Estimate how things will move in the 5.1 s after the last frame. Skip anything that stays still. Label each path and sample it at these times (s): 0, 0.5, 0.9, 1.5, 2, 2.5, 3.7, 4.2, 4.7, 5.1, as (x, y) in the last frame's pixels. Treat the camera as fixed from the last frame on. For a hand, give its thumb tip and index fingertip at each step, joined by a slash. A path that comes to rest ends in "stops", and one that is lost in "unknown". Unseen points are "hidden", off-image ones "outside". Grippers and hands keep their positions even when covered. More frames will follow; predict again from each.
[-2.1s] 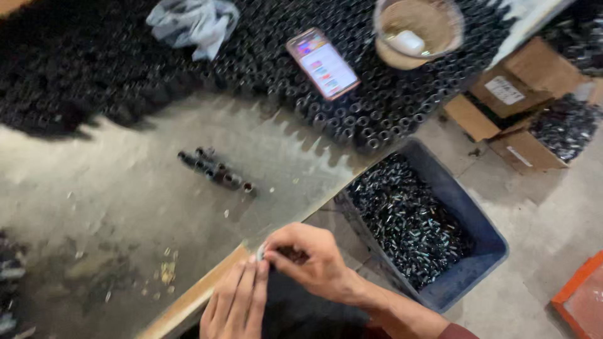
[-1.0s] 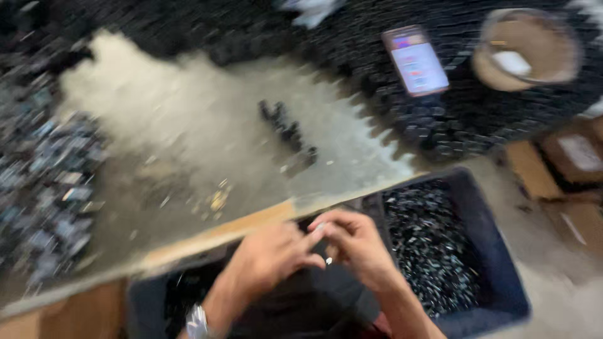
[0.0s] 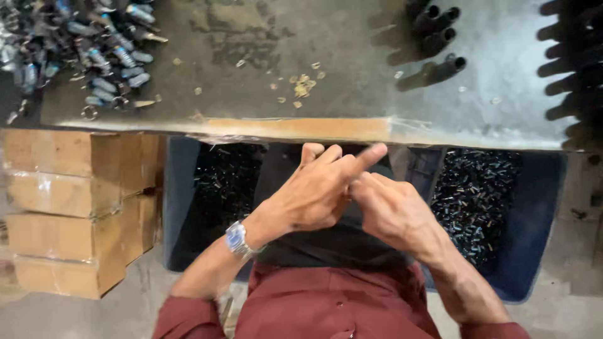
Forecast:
silver-blue lock cylinder with keys: hidden hidden (207, 88) (275, 94) (343, 160) (447, 158) hidden hidden hidden hidden
silver-blue lock cylinder with keys: hidden hidden hidden hidden hidden hidden hidden (222, 88) (338, 163) (342, 165)
left hand: (338, 183)/(360, 134) (191, 157)/(185, 142) (223, 124)/(230, 106) (276, 101)/(268, 88) (329, 179)/(331, 160) (410, 25)/outside (238, 186)/(250, 171) (211, 93)/(211, 76) (332, 173)/(327, 163) (326, 179)/(330, 166)
right hand: (357, 191)/(352, 191) (301, 155)/(302, 107) (341, 163)/(339, 152) (347, 155)/(349, 145) (359, 164)/(365, 156) (450, 164)/(447, 154) (311, 140)/(314, 105) (365, 127)/(365, 120) (349, 162)/(355, 160) (355, 166)/(359, 159)

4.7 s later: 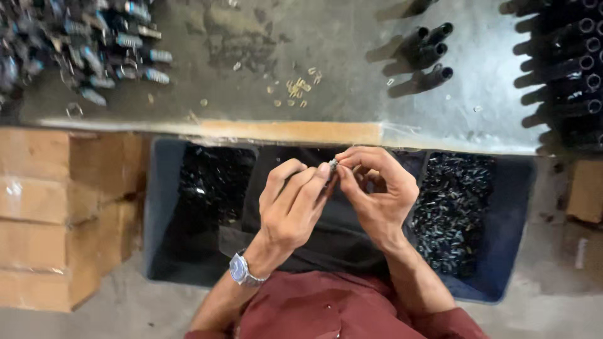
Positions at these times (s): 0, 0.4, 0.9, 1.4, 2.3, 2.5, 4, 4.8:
silver-blue lock cylinder with keys: (332, 166) (336, 168) (406, 162) (416, 150) (256, 194) hidden hidden hidden
silver-blue lock cylinder with keys: hidden hidden hidden hidden hidden hidden (409, 182) (443, 156)
black tubular lock housing: (415, 40) (415, 40) (415, 40) (380, 139) (233, 193) hidden hidden hidden
left hand: (326, 176)/(322, 166) (320, 181)/(326, 168) (385, 167)/(395, 138) (387, 143)/(374, 132) (256, 193)/(262, 177) (195, 139)/(198, 124) (398, 20)/(398, 7) (437, 7)/outside
right hand: (342, 165)/(348, 163) (348, 169)/(352, 162) (417, 159)/(410, 151) (422, 161)/(419, 153) (313, 169)/(320, 152) (300, 158)/(303, 116) (416, 186)/(413, 176) (446, 169)/(452, 142)

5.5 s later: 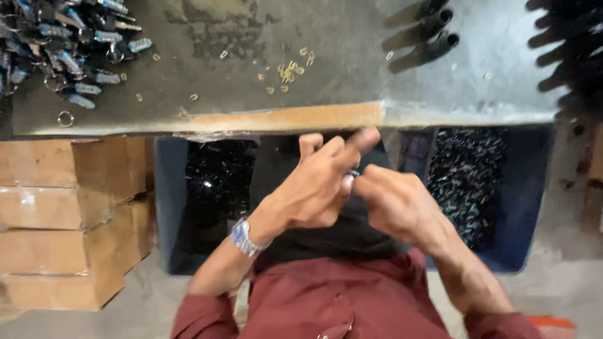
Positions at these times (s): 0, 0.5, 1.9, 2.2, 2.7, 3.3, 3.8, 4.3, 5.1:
silver-blue lock cylinder with keys: (352, 174) (223, 180) hidden hidden hidden hidden hidden hidden hidden
silver-blue lock cylinder with keys: hidden hidden (338, 153) (370, 161) (490, 147) (391, 150) (260, 195) hidden hidden
black tubular lock housing: (434, 24) (434, 24) (434, 24) (434, 24) (432, 16) (377, 141) (240, 187) hidden hidden
left hand: (345, 182)/(357, 130) (211, 174)/(213, 172) (323, 167)/(322, 154) (353, 178)/(359, 161) (436, 29)/outside (375, 149)/(378, 129) (249, 195)/(262, 171) (138, 52)/(135, 33) (307, 137)/(294, 122)
right hand: (361, 194)/(348, 189) (451, 106)/(501, 67) (348, 157)/(354, 149) (370, 163)/(366, 143) (504, 141)/(488, 137) (400, 158)/(405, 149) (327, 153)/(332, 141) (364, 93)/(368, 85) (340, 138)/(343, 128)

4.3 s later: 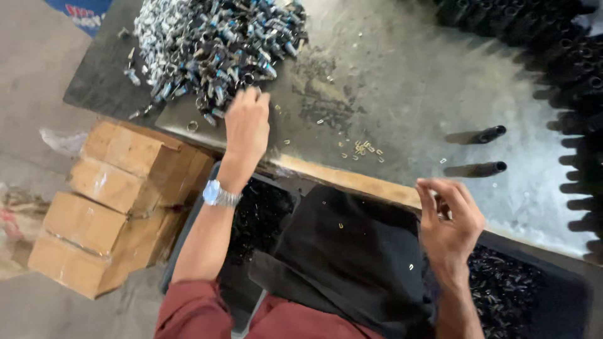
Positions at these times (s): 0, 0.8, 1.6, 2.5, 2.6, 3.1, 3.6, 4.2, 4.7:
silver-blue lock cylinder with keys: hidden (369, 199) (468, 250) (396, 235) (388, 240) hidden hidden hidden hidden
silver-blue lock cylinder with keys: hidden hidden hidden hidden hidden hidden hidden (384, 223) (427, 245)
left hand: (262, 107)/(266, 96) (369, 202)/(366, 187) (482, 162)/(485, 147) (384, 237)/(399, 222) (378, 244)/(389, 220) (267, 189)/(278, 178) (265, 136)/(268, 126) (374, 216)/(385, 222) (414, 229)/(410, 230)
right hand: (420, 186)/(426, 181) (393, 213)/(399, 206) (477, 255)/(472, 247) (393, 257)/(396, 257) (397, 241)/(406, 241) (366, 196)/(386, 164) (409, 223)/(411, 213) (398, 224)/(407, 221) (430, 246)/(427, 237)

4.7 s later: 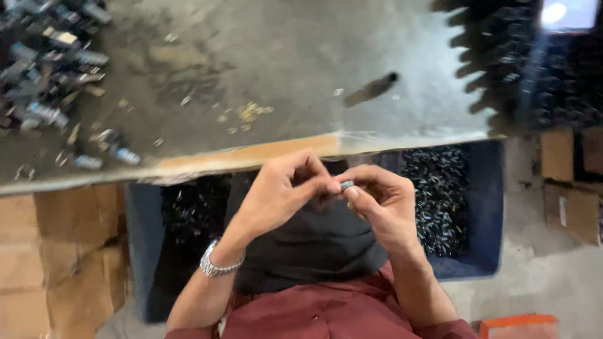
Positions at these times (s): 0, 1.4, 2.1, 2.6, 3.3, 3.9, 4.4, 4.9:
bunch of black tubular lock housings: hidden hidden hidden hidden hidden (477, 20) outside outside
left hand: (327, 177)/(325, 179) (246, 153)/(234, 128) unknown
right hand: (349, 186)/(345, 177) outside outside (570, 178)/(556, 152) (566, 111)/(550, 88) (525, 38)/(552, 17) outside outside

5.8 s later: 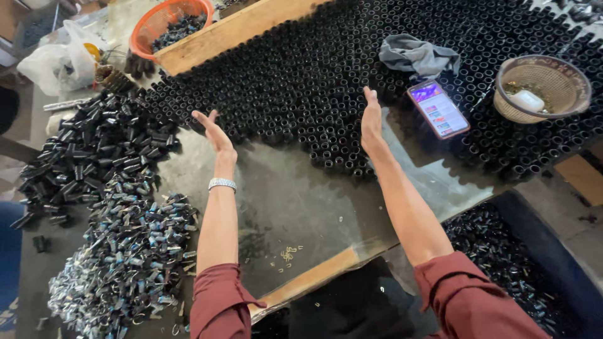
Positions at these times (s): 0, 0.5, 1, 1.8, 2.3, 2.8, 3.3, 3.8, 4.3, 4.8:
silver-blue lock cylinder with keys: hidden hidden hidden (208, 310) (208, 310) (208, 310) (208, 310) (208, 310) (228, 319) (299, 303)
bunch of black tubular lock housings: (316, 127) (301, 124) (300, 143) (298, 184) (297, 204) (294, 210) stops
black tubular lock housing: hidden hidden hidden (263, 140) (250, 151) (250, 151) (243, 157) hidden hidden hidden
left hand: (183, 97)/(210, 94) (194, 87)/(225, 83) (222, 89)/(259, 94) (216, 147)/(253, 141) (213, 174)/(251, 161) (196, 176)/(242, 158) (117, 260)/(172, 220) outside/(191, 328) (219, 333)/(209, 329) (293, 319)/(289, 306)
right hand: (375, 76)/(363, 70) (357, 70)/(335, 73) (310, 80)/(291, 92) (277, 126)/(263, 141) (278, 144)/(264, 160) (261, 132)/(249, 132) (242, 164)/(229, 170) (279, 153)/(276, 150) (283, 172)/(283, 174) (305, 301)/(292, 273)

